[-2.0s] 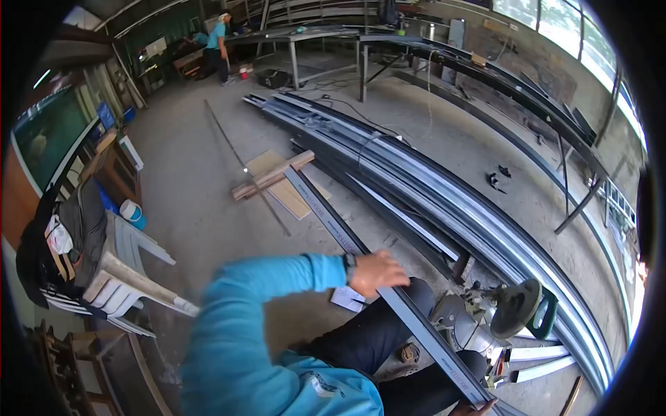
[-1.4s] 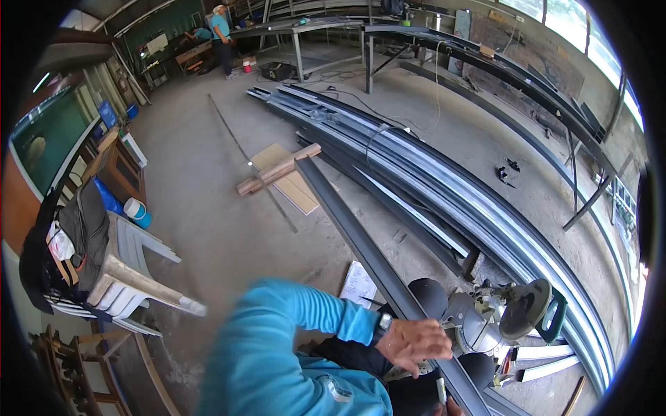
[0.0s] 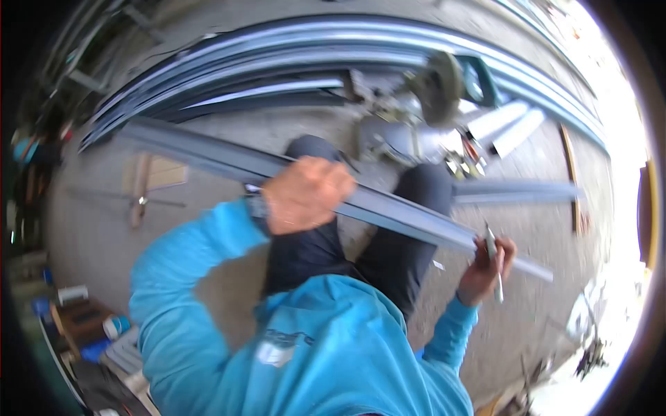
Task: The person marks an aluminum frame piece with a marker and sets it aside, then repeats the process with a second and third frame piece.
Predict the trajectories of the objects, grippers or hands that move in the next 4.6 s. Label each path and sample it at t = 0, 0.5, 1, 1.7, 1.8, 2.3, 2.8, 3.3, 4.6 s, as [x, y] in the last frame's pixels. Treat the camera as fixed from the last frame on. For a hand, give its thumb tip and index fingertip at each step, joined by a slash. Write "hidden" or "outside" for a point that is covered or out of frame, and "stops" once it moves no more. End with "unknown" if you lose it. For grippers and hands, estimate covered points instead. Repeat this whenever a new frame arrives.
gray aluminum frame piece: [349, 198] [356, 209] [318, 208] [335, 211] [335, 211] [335, 212] [340, 213] [346, 214] [350, 215]
white marker pen: [493, 262] [435, 259] [365, 262] [369, 253] [370, 253] [377, 257] [397, 258] [413, 260] [425, 259]
left hand: [330, 211]/[335, 191] [311, 211]/[311, 188] [292, 213]/[286, 194] [332, 218]/[323, 201] stops
right hand: [503, 252]/[500, 238] [419, 240]/[429, 232] [349, 240]/[361, 240] [357, 229]/[364, 236] [359, 228]/[366, 236] [366, 230]/[373, 239] [382, 233]/[392, 244] [401, 236]/[409, 246] [414, 236]/[421, 245]

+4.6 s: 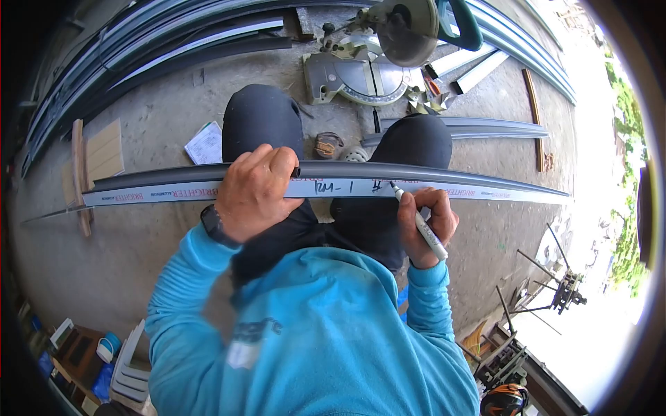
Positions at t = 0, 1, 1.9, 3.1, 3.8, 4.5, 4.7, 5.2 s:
gray aluminum frame piece: [325, 179] [244, 197] [392, 188] [329, 192] [255, 200] [253, 203] [264, 198] [340, 188]
white marker pen: [420, 223] [408, 231] [420, 244] [414, 239] [413, 236] [421, 235] [430, 236] [438, 232]
left hand: [299, 185]/[289, 168] [269, 204]/[250, 189] [271, 203]/[258, 186] [279, 201]/[263, 186] [271, 208]/[255, 190] [269, 208]/[253, 192] [268, 206]/[253, 188] [273, 199]/[258, 180]
right hand: [405, 197]/[414, 207] [392, 204]/[400, 213] [400, 216]/[415, 227] [392, 212]/[407, 222] [398, 208]/[408, 221] [409, 209]/[415, 218] [419, 208]/[423, 216] [420, 203]/[430, 214]

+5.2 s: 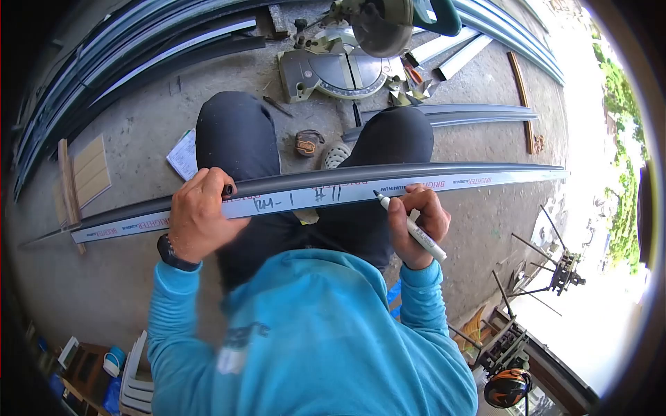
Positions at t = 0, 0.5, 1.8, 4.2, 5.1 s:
gray aluminum frame piece: [310, 188] [312, 189] [275, 193] [164, 107] [176, 94]
white marker pen: [413, 228] [406, 224] [401, 250] hidden [269, 36]
left hand: [245, 204]/[227, 187] [248, 201]/[225, 189] [336, 250]/[330, 217] [115, 168]/[117, 128] [153, 107]/[153, 92]
right hand: [393, 199]/[404, 210] [385, 199]/[399, 211] [393, 243]/[377, 226] [480, 68]/[493, 64] [250, 41]/[251, 40]

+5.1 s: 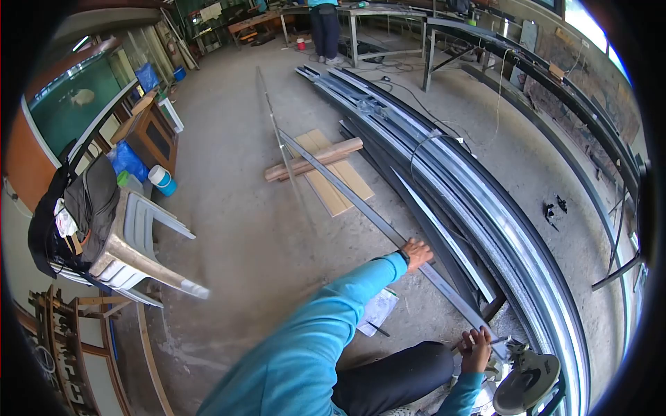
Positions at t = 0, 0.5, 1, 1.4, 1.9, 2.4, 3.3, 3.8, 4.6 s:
gray aluminum frame piece: [418, 262] [378, 261] [380, 238] stops
gray aluminum frame piece: outside outside outside outside outside [485, 395] [425, 400] [412, 393] [406, 393]
white marker pen: [489, 342] [465, 393] outside outside hidden hidden outside outside outside
left hand: [415, 264]/[426, 258] [397, 280]/[398, 277] [366, 321]/[373, 312] [349, 321]/[351, 313] [367, 337]/[375, 328] outside [372, 298]/[392, 294] [408, 346]/[426, 347] [415, 379]/[433, 385]
right hand: [483, 333]/[483, 329] outside/[487, 410] outside outside outside outside outside outside outside

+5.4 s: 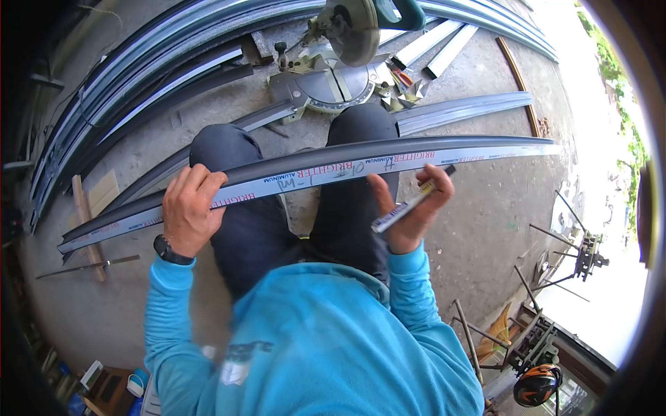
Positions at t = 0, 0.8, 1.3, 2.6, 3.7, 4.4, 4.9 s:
white marker pen: [411, 202] [565, 236] [418, 23] hidden [383, 194] [389, 192] [389, 191]
left hand: [221, 200]/[220, 179] [224, 217]/[229, 197] [220, 210]/[223, 190] unknown
right hand: [375, 177]/[428, 167] [602, 211]/[605, 166] outside unknown

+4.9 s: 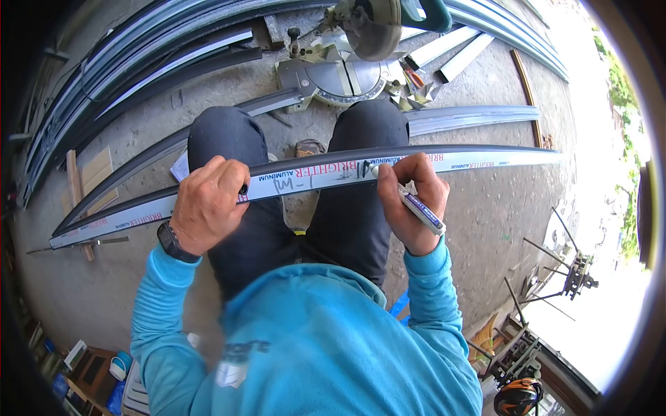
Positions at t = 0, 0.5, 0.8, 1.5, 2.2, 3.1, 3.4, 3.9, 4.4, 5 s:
gray aluminum frame piece: [307, 173] [305, 173] [304, 172] [317, 179] [301, 194] [287, 191] [287, 190] [289, 189] [297, 187] [290, 195]
white marker pen: [410, 202] [413, 203] [459, 203] [451, 225] [383, 278] [405, 178] [383, 177] [389, 178] [410, 176] [397, 249]
left hand: [238, 196]/[240, 181] [237, 196]/[241, 179] [238, 194]/[239, 178] [251, 210]/[242, 190] [333, 274]/[325, 252] [232, 218]/[215, 199] [235, 218]/[218, 198] [234, 219]/[216, 198] [236, 218]/[218, 197] [315, 252]/[307, 224]
right hand: [383, 171]/[396, 181] [382, 171]/[397, 181] [449, 171]/[450, 180] [449, 204]/[443, 200] [383, 278]/[358, 259] [376, 157]/[389, 175] [356, 160]/[371, 173] [362, 161]/[374, 174] [382, 158]/[394, 171] [408, 249]/[371, 225]

